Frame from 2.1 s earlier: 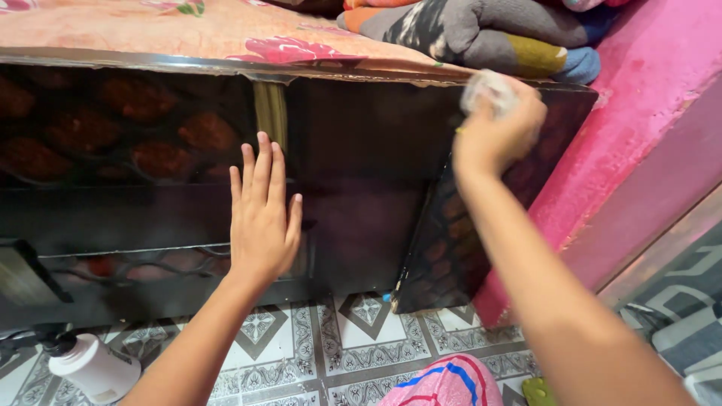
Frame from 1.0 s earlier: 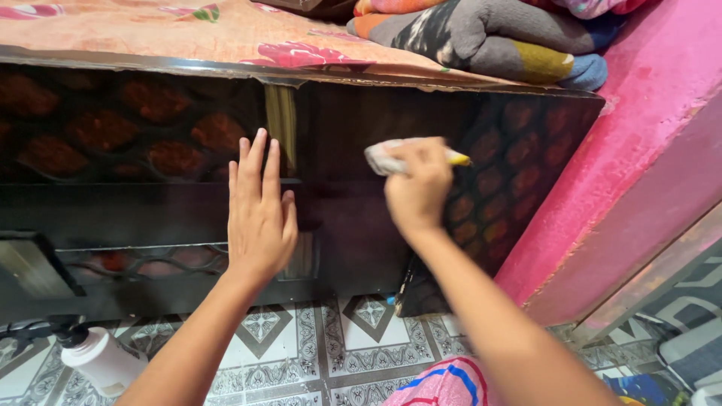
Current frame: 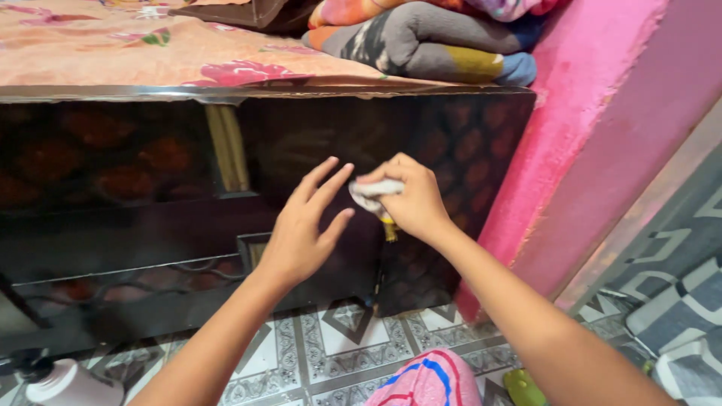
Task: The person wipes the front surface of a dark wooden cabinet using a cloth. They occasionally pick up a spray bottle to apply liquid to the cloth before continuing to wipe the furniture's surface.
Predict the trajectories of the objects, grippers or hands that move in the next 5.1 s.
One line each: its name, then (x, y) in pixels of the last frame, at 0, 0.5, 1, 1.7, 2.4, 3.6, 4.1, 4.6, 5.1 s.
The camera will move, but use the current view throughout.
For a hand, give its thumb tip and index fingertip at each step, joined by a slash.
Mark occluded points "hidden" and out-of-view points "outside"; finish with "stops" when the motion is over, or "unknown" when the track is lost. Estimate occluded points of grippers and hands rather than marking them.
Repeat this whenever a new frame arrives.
white cloth with yellow trim: (375, 197) (394, 175) (462, 128) (489, 112) (481, 120) (296, 165) (423, 120) (248, 90) (433, 85)
left hand: (347, 213)/(347, 166) (391, 183)/(390, 157) (343, 183)/(355, 135) (400, 174)/(401, 124) (417, 176)/(415, 130) (245, 209)/(267, 159) (235, 154)/(204, 92) (254, 142)/(227, 74) (248, 153)/(211, 78)
right hand: (378, 191)/(366, 179) (404, 163)/(395, 149) (447, 134)/(461, 104) (476, 131)/(489, 96) (477, 139)/(478, 111) (290, 191)/(272, 155) (424, 146)/(414, 98) (249, 103)/(244, 78) (441, 92)/(432, 77)

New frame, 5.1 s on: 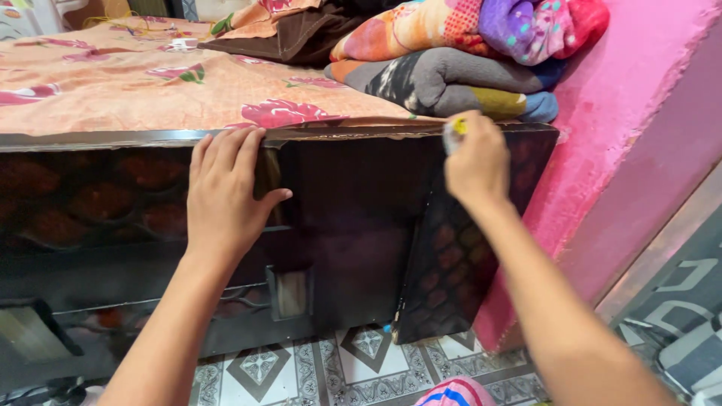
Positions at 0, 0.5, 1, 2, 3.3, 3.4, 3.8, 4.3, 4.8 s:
white cloth with yellow trim: (456, 131) (377, 129) (275, 132) (217, 129) (215, 133) (162, 138) (215, 143) (376, 142) (365, 238)
left hand: (285, 195)/(258, 129) (292, 194)/(268, 129) (279, 196)/(258, 130) (160, 182)/(171, 128) (129, 178)/(130, 132) (133, 180)/(133, 136) (123, 183)/(134, 135) (124, 183)/(135, 134) (185, 201)/(168, 146)
right hand: (463, 138)/(455, 123) (371, 138)/(371, 125) (281, 145)/(276, 125) (214, 145)/(218, 117) (214, 151)/(214, 119) (170, 159)/(164, 128) (224, 156)/(215, 129) (374, 149)/(376, 138) (367, 215)/(374, 205)

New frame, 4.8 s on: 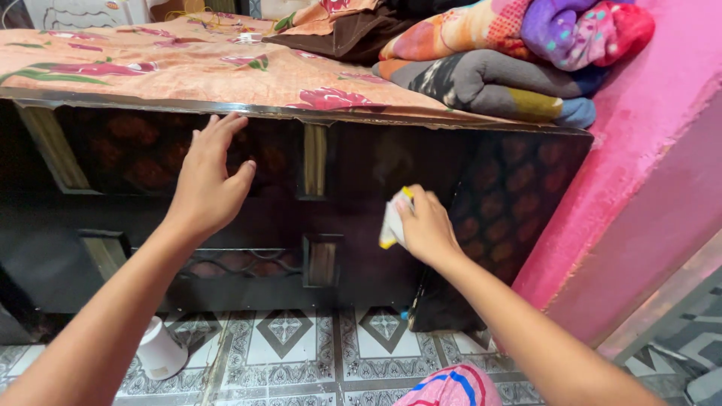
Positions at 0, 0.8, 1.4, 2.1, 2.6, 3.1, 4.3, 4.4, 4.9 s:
white cloth with yellow trim: (395, 219) (318, 190) (325, 206) (345, 110) (350, 113) (358, 113) (271, 111) (306, 113) (353, 119)
left hand: (251, 165)/(243, 119) (330, 170)/(306, 177) (335, 173)/(337, 163) (350, 124)/(337, 109) (343, 142)/(353, 115) (347, 134)/(358, 117) (257, 143)/(271, 116) (290, 138)/(306, 115) (363, 138)/(371, 111)
right hand: (398, 198)/(406, 190) (345, 174)/(342, 185) (346, 172)/(336, 150) (395, 160)/(413, 110) (394, 161)/(409, 116) (394, 165)/(410, 115) (394, 170)/(419, 119) stops

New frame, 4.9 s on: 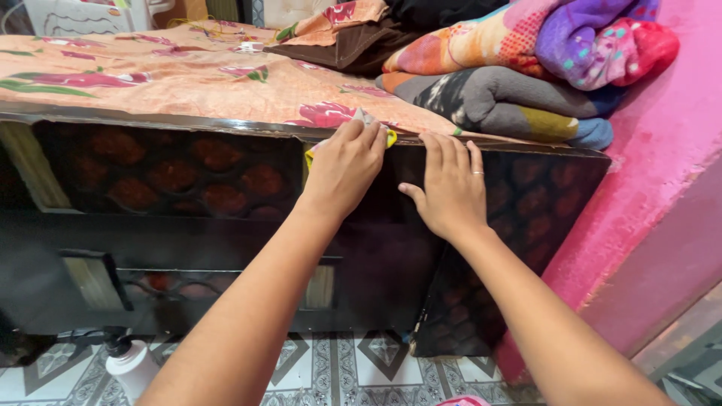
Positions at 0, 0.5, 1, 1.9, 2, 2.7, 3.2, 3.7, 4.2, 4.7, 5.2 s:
white cloth with yellow trim: (359, 130) (261, 123) (229, 184) (247, 253) (251, 245) (271, 234) (393, 171) (359, 204) (372, 157) (364, 160) (389, 196)
left hand: (369, 150)/(378, 122) (244, 148)/(263, 119) (206, 148)/(212, 138) (184, 218)/(178, 200) (193, 222)/(181, 202) (244, 222)/(241, 202) (341, 207)/(311, 149) (333, 215)/(321, 159) (326, 203)/(320, 130) (325, 204)/(316, 132) (326, 210)/(314, 160)
right hand: (400, 187)/(426, 134) (401, 187)/(427, 136) (402, 184)/(425, 135) (260, 224)/(254, 237) (255, 222)/(248, 227) (275, 226)/(270, 206) (397, 180)/(396, 157) (355, 222)/(358, 211) (386, 169)/(370, 145) (367, 171)/(348, 140) (367, 206)/(349, 180)

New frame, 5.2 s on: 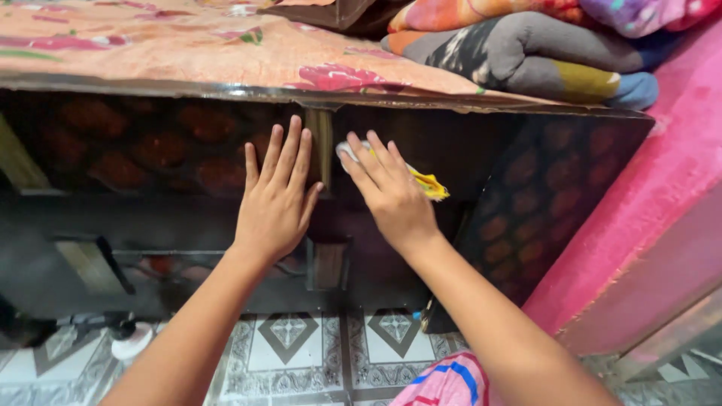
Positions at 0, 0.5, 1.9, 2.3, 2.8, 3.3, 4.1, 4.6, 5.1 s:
white cloth with yellow trim: (389, 167) (448, 125) (366, 159) (224, 201) (167, 285) (181, 314) (199, 329) (234, 338) (234, 338)
white spray bottle with black trigger: (132, 342) (132, 342) (132, 342) (132, 342) (132, 342) outside (92, 391) (167, 327) (287, 327)
left hand: (320, 183)/(305, 127) (317, 188)/(302, 134) (252, 209)/(264, 160) (219, 255)/(226, 221) (152, 279)/(137, 269) (69, 325)/outside (114, 359)/outside (192, 317)/(156, 313) (294, 353)/(278, 314)
right hand: (366, 179)/(345, 150) (454, 144)/(434, 118) (366, 172)/(352, 162) (239, 218)/(210, 203) (167, 283)/(169, 269) (181, 313)/(181, 299) (200, 327)/(200, 304) (228, 330)/(207, 304) (272, 323)/(276, 316)

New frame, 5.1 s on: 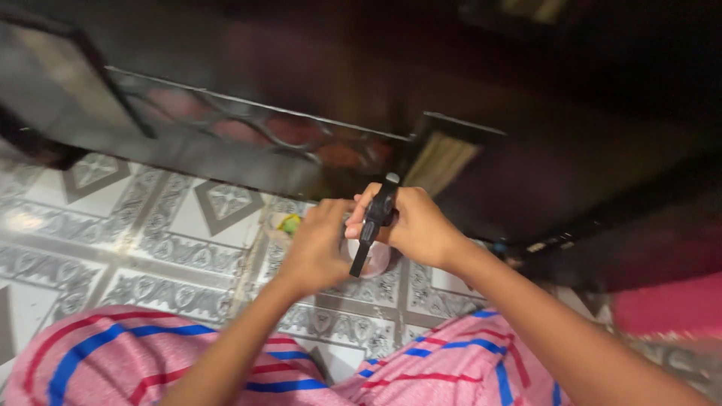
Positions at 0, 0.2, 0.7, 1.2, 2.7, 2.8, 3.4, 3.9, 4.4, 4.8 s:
white cloth with yellow trim: (287, 226) (321, 260) (337, 260) (305, 224) (204, 175) (200, 179) (165, 178) (148, 162) (156, 166) (71, 158)
white spray bottle with black trigger: (370, 241) (420, 252) (420, 259) (377, 260) (322, 247) (311, 243) (293, 240) (285, 245) (290, 253) (265, 269)
left hand: (363, 268)/(349, 213) (326, 289)/(336, 231) (333, 240)/(332, 239) (286, 211)/(283, 206) (185, 188)/(164, 157) (179, 192)/(166, 157) (118, 169)/(121, 151) (133, 187)/(118, 156) (133, 165)/(136, 150) outside/(15, 117)
right hand: (353, 233)/(359, 224) (414, 237)/(412, 219) (412, 252)/(429, 211) (356, 243)/(371, 212) (281, 222)/(309, 195) (283, 209)/(315, 193) (285, 222)/(286, 185) (245, 233)/(253, 178) (248, 250)/(242, 194) (190, 265)/(152, 228)

